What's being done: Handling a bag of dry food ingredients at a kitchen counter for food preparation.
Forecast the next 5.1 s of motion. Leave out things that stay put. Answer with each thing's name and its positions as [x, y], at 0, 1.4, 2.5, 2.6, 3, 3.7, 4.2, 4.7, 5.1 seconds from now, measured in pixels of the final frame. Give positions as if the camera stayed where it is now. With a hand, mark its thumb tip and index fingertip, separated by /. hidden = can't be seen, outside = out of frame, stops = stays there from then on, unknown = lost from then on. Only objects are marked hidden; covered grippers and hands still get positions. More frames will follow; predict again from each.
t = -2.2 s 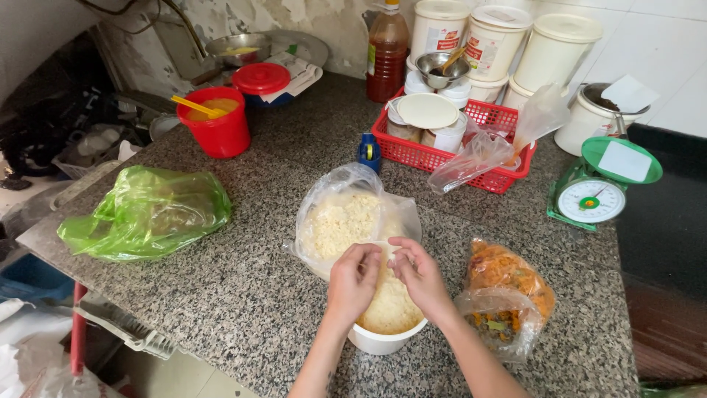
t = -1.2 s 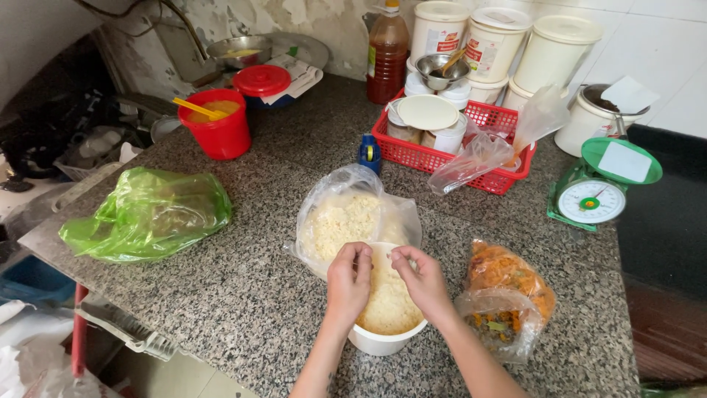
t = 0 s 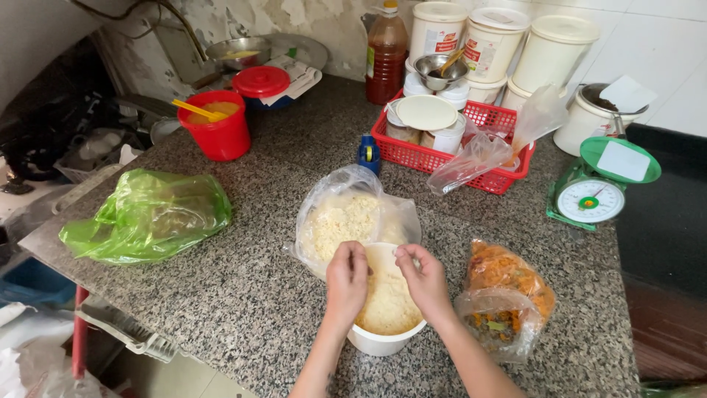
clump of pale shredded food: [393, 255] [381, 259] [384, 257] [386, 259] [398, 271] [382, 260] [383, 260] [386, 258] [392, 256]
left hand: [364, 252]/[370, 255] [380, 264]/[380, 263] [379, 262]/[380, 261] [385, 265]/[385, 262] [391, 273]/[391, 268] [378, 264]/[384, 259] [382, 265]/[381, 266] [384, 267]/[382, 267] [371, 259]/[375, 261]
right hand: [400, 252]/[393, 253] [385, 261]/[381, 264] [394, 255]/[386, 256] [400, 254]/[386, 259] [401, 251]/[389, 242] [384, 266]/[380, 263] [387, 263]/[383, 262] [390, 259]/[386, 261] [398, 253]/[393, 252]

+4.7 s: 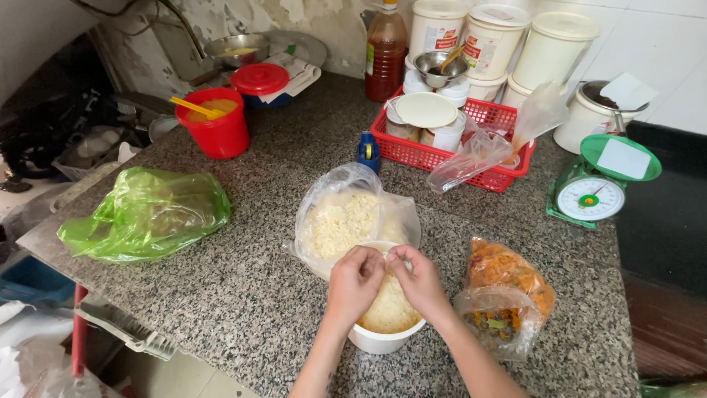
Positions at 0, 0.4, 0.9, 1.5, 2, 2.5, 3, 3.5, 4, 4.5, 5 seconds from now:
clump of pale shredded food: [386, 255] [392, 253] [395, 254] [392, 254] [380, 257] [379, 255] [390, 254] [400, 265] [383, 255] [388, 257] [389, 255]
left hand: [383, 264]/[381, 264] [371, 256]/[375, 258] [362, 250]/[368, 252] [379, 265]/[380, 260] [379, 265]/[379, 265] [372, 256]/[377, 259] [360, 250]/[366, 254] [375, 261]/[378, 256] [368, 255]/[375, 255] stops
right hand: [390, 256]/[385, 258] [398, 249]/[393, 249] [402, 251]/[392, 253] [397, 251]/[391, 251] [381, 263]/[379, 260] [386, 257]/[380, 255] [397, 251]/[387, 252] [410, 241]/[392, 239] [396, 258]/[388, 241] [393, 256]/[386, 256] [394, 256]/[389, 257]

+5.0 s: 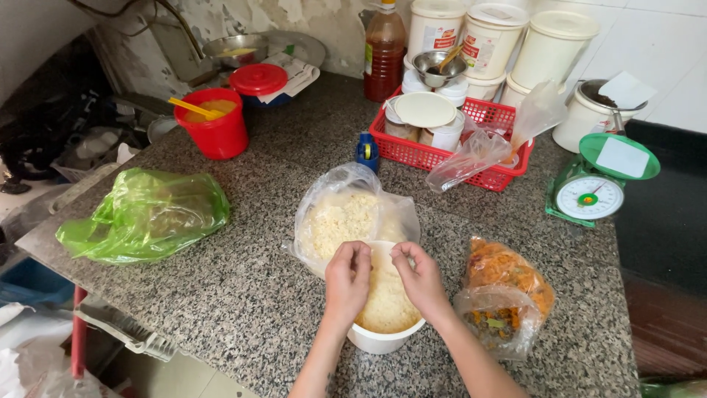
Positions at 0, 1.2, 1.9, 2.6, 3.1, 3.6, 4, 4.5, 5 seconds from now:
left hand: [367, 251]/[372, 255] [369, 254]/[376, 255] [374, 257]/[375, 255] [375, 259]/[370, 254] [383, 266]/[386, 262] [378, 260]/[387, 252] [380, 260]/[382, 258] [377, 260]/[380, 261] [382, 262]/[380, 265]
right hand: [394, 255]/[389, 256] [396, 251]/[390, 251] [390, 255]/[385, 258] [388, 257]/[386, 257] [395, 269]/[390, 232] [384, 260]/[380, 258] stops

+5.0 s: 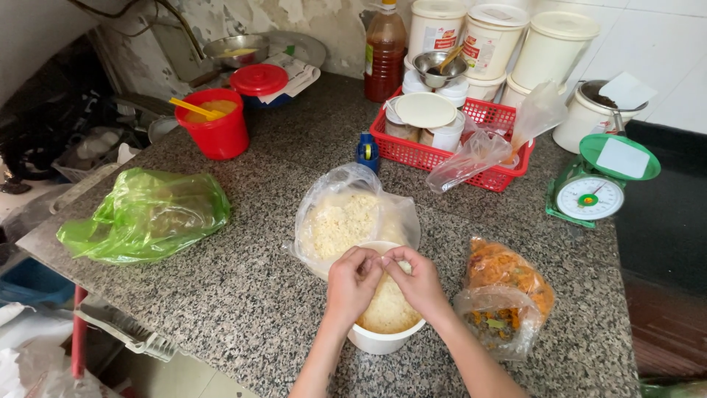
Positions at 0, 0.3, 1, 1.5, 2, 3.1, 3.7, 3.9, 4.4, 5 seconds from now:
clump of pale shredded food: [381, 258] [386, 260] [390, 259] [388, 255] [385, 255] [392, 268] [399, 256] [395, 258] [391, 255] [384, 253]
left hand: [382, 263]/[381, 265] [376, 264]/[375, 262] [369, 255]/[372, 258] [377, 259]/[377, 260] [376, 257]/[380, 255] [387, 271]/[388, 256] [368, 254]/[373, 254] [384, 262]/[382, 256] [368, 252]/[374, 253] [373, 257]/[382, 253]
right hand: [383, 262]/[381, 260] [390, 262]/[387, 263] [394, 256]/[389, 258] [392, 254]/[388, 257] [404, 248]/[388, 257] [396, 261]/[382, 244] [408, 258]/[394, 241] [405, 259]/[392, 240] [404, 253]/[388, 241] [401, 251]/[386, 249]

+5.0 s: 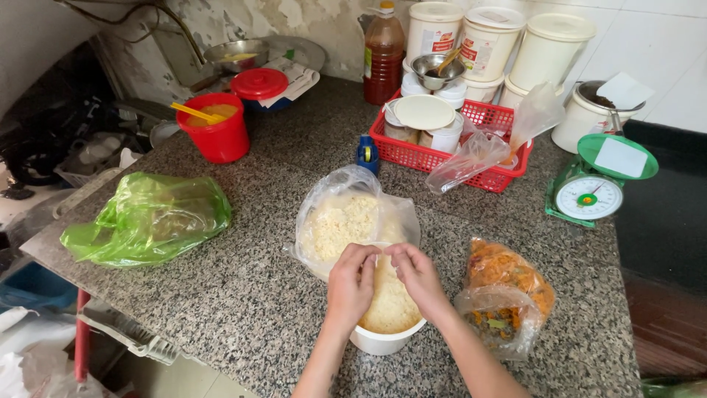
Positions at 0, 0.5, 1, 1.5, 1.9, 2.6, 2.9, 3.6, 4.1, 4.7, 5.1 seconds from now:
clump of pale shredded food: [382, 253] [383, 256] [381, 259] [385, 260] [396, 257] [390, 255] [382, 256] stops
left hand: [372, 258]/[380, 254] [377, 262]/[379, 261] [380, 266]/[379, 266] [374, 263]/[373, 265] [373, 264]/[375, 266] [366, 255]/[371, 263] [373, 262]/[374, 256] [372, 261]/[376, 258] [375, 262]/[380, 256] [376, 263]/[379, 257] [384, 266]/[382, 263]
right hand: [399, 251]/[385, 250] [388, 259]/[385, 255] [382, 266]/[379, 262] [392, 260]/[387, 259] [401, 250]/[394, 250] [400, 250]/[389, 254] [388, 260]/[389, 238] [390, 258]/[383, 240] [382, 261]/[378, 261] stops

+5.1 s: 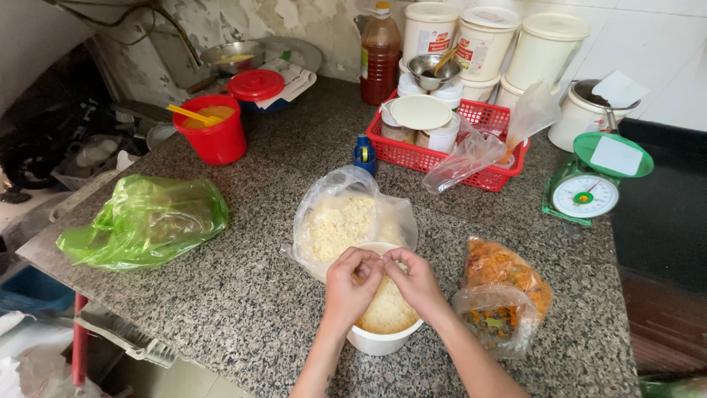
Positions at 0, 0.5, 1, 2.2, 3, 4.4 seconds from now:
right hand: [384, 262]/[379, 262] [384, 259]/[381, 256] [387, 262]/[380, 261] [390, 257]/[385, 258] [395, 251]/[387, 254] [397, 255]/[392, 236]

